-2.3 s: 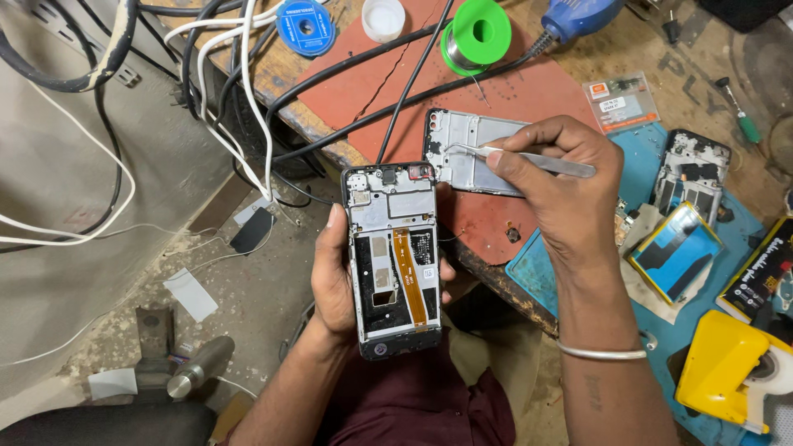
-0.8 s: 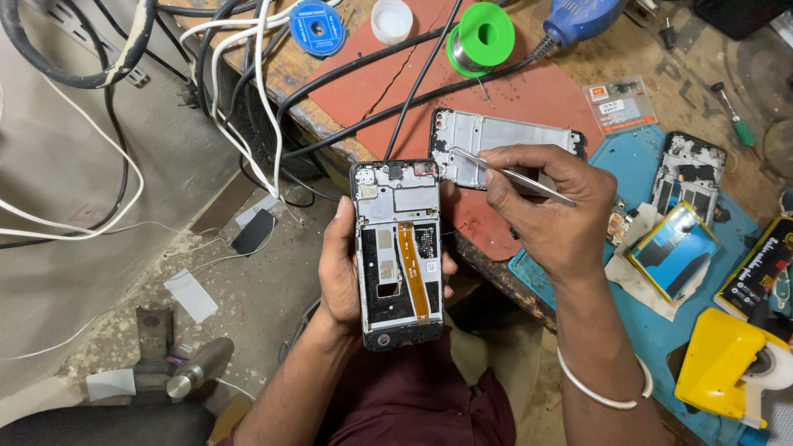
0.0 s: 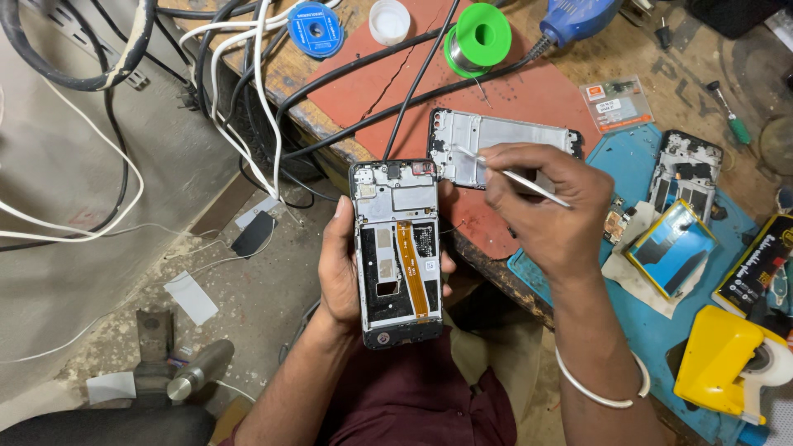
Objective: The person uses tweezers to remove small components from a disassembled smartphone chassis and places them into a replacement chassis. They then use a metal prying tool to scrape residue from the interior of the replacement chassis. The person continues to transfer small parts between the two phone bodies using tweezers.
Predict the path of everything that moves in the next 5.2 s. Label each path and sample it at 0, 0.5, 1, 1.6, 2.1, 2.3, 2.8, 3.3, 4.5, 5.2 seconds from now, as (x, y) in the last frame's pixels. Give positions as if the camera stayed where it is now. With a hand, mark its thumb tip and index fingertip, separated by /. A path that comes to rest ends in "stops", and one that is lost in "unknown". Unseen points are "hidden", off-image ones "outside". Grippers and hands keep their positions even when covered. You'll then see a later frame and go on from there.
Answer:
phone chassis with orange flex cable: (398, 253) (400, 251) (398, 251) (396, 251) (396, 254) (397, 252) (397, 253) (395, 254) (399, 290) (408, 301)
curved metal tweezers: (514, 177) (569, 232) (527, 153) (524, 154) (521, 154) (523, 154) (522, 151) (526, 157) (543, 256) (541, 274)
left hand: (338, 197)/(428, 183) (339, 195)/(426, 176) (339, 194)/(428, 178) (339, 194)/(428, 178) (339, 193)/(428, 179) (339, 194)/(428, 178) (340, 194)/(429, 179) (339, 193)/(428, 179) (338, 214)/(444, 219) (348, 222)/(454, 239)
right hand: (489, 176)/(497, 157) (545, 218)/(560, 209) (504, 139)/(504, 138) (502, 139)/(501, 139) (499, 141)/(501, 141) (501, 138)/(501, 140) (501, 135)/(500, 140) (499, 147)/(507, 139) (513, 240)/(526, 223) (509, 260)/(526, 245)

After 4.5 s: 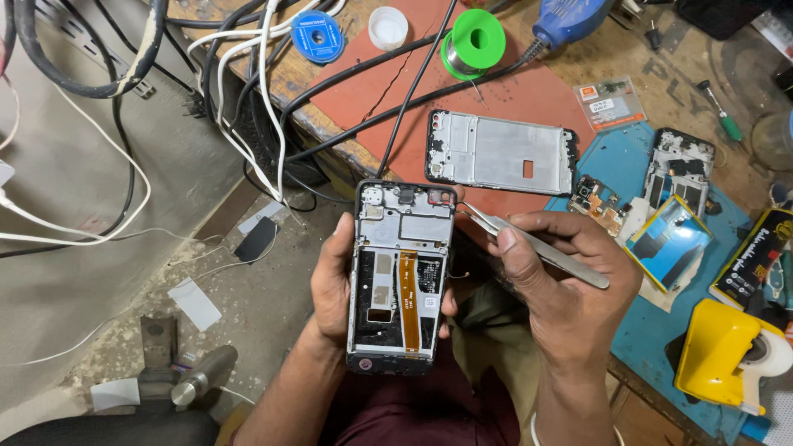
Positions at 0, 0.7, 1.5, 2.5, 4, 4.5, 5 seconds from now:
phone chassis with orange flex cable: (400, 278) (409, 288) (386, 257) (668, 251) (721, 235) stops
bare silver replacement chassis: (501, 152) (501, 152) (501, 152) (501, 152) (501, 152) (501, 152) (542, 163)
curved metal tweezers: (539, 248) (538, 266) (480, 287) (716, 306) (550, 95) (576, 211) (567, 244)
left hand: (340, 211)/(443, 215) (351, 219)/(453, 235) (297, 231)/(389, 200) (396, 236)/(393, 210) (432, 241)/(436, 219) (456, 246)/(454, 230) (503, 180)/(549, 105)
right hand: (510, 233)/(523, 218) (506, 253)/(523, 238) (386, 348)/(463, 259) (592, 291)/(708, 284) (515, 195)/(537, 116) (510, 250)/(560, 214) (512, 241)/(554, 232)

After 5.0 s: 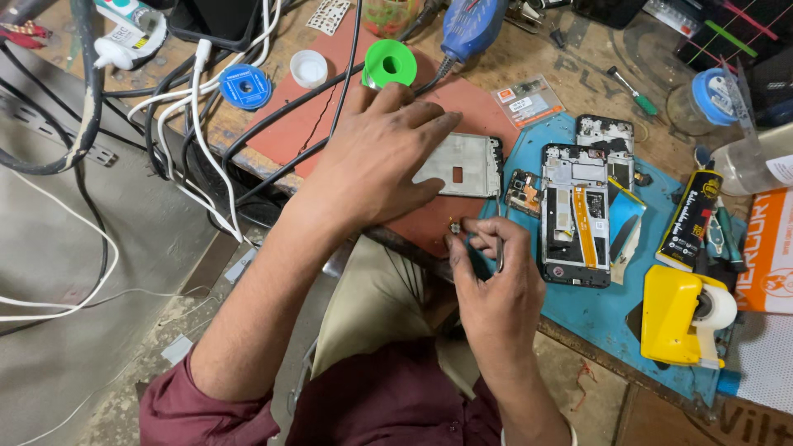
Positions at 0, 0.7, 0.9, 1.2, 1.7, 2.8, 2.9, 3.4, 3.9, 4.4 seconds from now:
phone chassis with orange flex cable: (575, 214) (575, 214) (575, 214) (575, 214) (575, 214) (534, 234) (505, 259) (448, 239) (465, 287) (464, 289)
bare silver replacement chassis: (461, 165) (474, 175) (476, 228) (426, 181) stops
curved metal tweezers: (501, 235) (646, 228) (673, 218) (544, 144) (563, 148) (608, 300) (586, 324) (586, 289) (569, 262) (542, 303)
tiny black component with flex tab: (455, 228) (565, 214) (543, 197) (513, 173) (472, 141) stops
left hand: (431, 187)/(453, 113) (441, 215)/(488, 136) (434, 258)/(494, 197) (409, 245)/(461, 240) (366, 276)/(372, 246) (439, 324)/(435, 259) (424, 309)/(446, 243) (378, 215)/(433, 169) (419, 258)/(472, 236) (419, 262)/(473, 240)
right hand: (453, 241)/(486, 226) (566, 225)/(632, 218) (588, 212)/(661, 205) (486, 148)/(523, 124) (518, 147)/(557, 131) (490, 309)/(587, 277) (475, 332)/(568, 301) (569, 314)/(570, 285) (583, 283)/(571, 252) (522, 295)/(532, 281)

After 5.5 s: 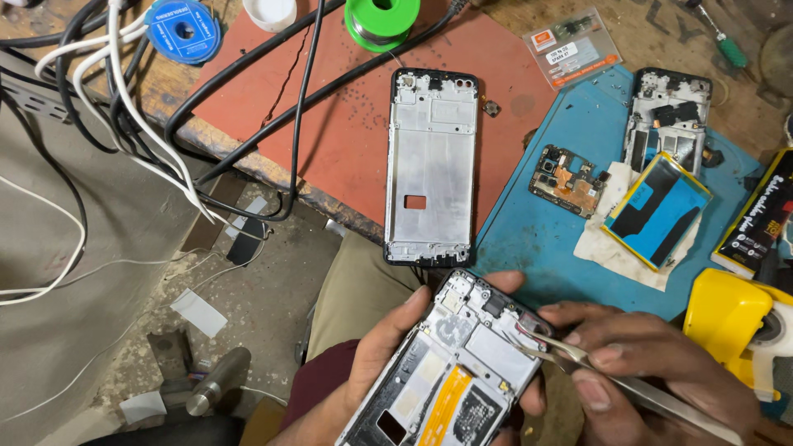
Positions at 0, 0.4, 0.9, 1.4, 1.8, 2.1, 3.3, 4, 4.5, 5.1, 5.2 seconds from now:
phone chassis with orange flex cable: (444, 374) (456, 398) (458, 408) (465, 415) (463, 408) (455, 399) (461, 401) (448, 362) (575, 310) (549, 283) (549, 283)
bare silver replacement chassis: (431, 167) (431, 167) (431, 167) (431, 167) (431, 167) (431, 167) (431, 167) (431, 167) (431, 170) (415, 225) (409, 246)
curved metal tweezers: (613, 382) (600, 402) (596, 404) (593, 407) (592, 392) (585, 386) (621, 395) (661, 379) (722, 357) (646, 177) (596, 121)
left hand: (423, 286)/(519, 277) (416, 318)/(515, 313) (410, 337)/(516, 324) (419, 345)/(524, 328) (413, 339)/(514, 321) (408, 325)/(513, 307) (421, 323)/(519, 314) (371, 319)/(437, 246) (384, 225)/(346, 224) (392, 296)/(319, 209) (391, 312)/(340, 221)
right hand: (589, 357)/(603, 350) (600, 409)/(616, 387) (603, 427)/(618, 400) (602, 414)/(624, 396) (591, 406)/(612, 382) (580, 409)/(596, 387) (608, 392)/(620, 379) (670, 389)/(617, 389) (629, 334)/(676, 361) (572, 176)/(623, 196) (541, 141)/(588, 142)

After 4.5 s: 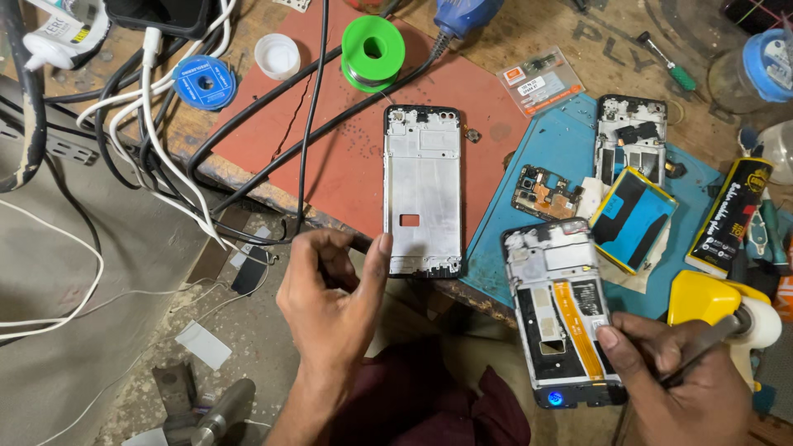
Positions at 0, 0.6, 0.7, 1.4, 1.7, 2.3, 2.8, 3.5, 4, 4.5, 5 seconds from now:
phone chassis with orange flex cable: (564, 313) (514, 263) stops
bare silver replacement chassis: (423, 191) (409, 241) (405, 260) (415, 294) (418, 318) (387, 375) (387, 375) (402, 388) (402, 396) (397, 402) (428, 403)
curved metal tweezers: (700, 349) (606, 188) (560, 143) (552, 108) (587, 198) (582, 293) (568, 297) (663, 375) (672, 390) (628, 273) (625, 275)
tiny black component with flex tab: (472, 135) (472, 135) (472, 135) (462, 141) (452, 221) (465, 302) (461, 304) (474, 323) (478, 336) (472, 339) (483, 343)
left hand: (383, 241)/(349, 241) (392, 305)/(324, 230) (392, 321)/(343, 240) (379, 350)/(373, 257) (366, 375)/(387, 270) (313, 395)/(410, 306) (308, 411)/(405, 312) outside/(399, 333) outside/(402, 338) outside/(395, 348) outside/(409, 350)
right hand: (616, 334)/(659, 357) (545, 190)/(589, 205) (516, 161)/(555, 160) (471, 150)/(522, 130) (481, 232)/(542, 209) (499, 306)/(538, 289) (494, 311)/(537, 290) (527, 342)/(589, 324) (533, 354)/(587, 365) (537, 344)/(591, 308) (539, 350)/(591, 312)

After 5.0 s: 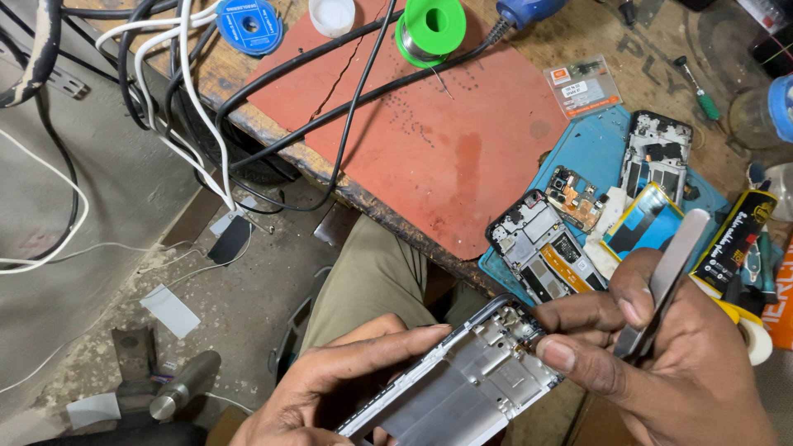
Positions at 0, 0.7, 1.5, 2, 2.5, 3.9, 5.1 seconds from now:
bare silver replacement chassis: (452, 388) (458, 388) (468, 393) (479, 406) (456, 405) (435, 399) (433, 398)
curved metal tweezers: (663, 282) (689, 293) (680, 294) (667, 353) (654, 364) (641, 351) (585, 301)
tiny black component with flex tab: (525, 332) (526, 337) (525, 343) (487, 368) (461, 362) hidden hidden
left hand: (391, 433)/(440, 332) (385, 423)/(440, 338) (373, 438)/(441, 344) (426, 392)/(441, 299) (438, 355)/(465, 341) (421, 345)/(453, 332) (437, 372)/(449, 322)
right hand: (565, 346)/(621, 315) (578, 352)/(642, 332) (577, 353)/(637, 329) (537, 374)/(594, 337) (551, 381)/(530, 331) (528, 355)/(582, 343) (509, 360)/(553, 324)

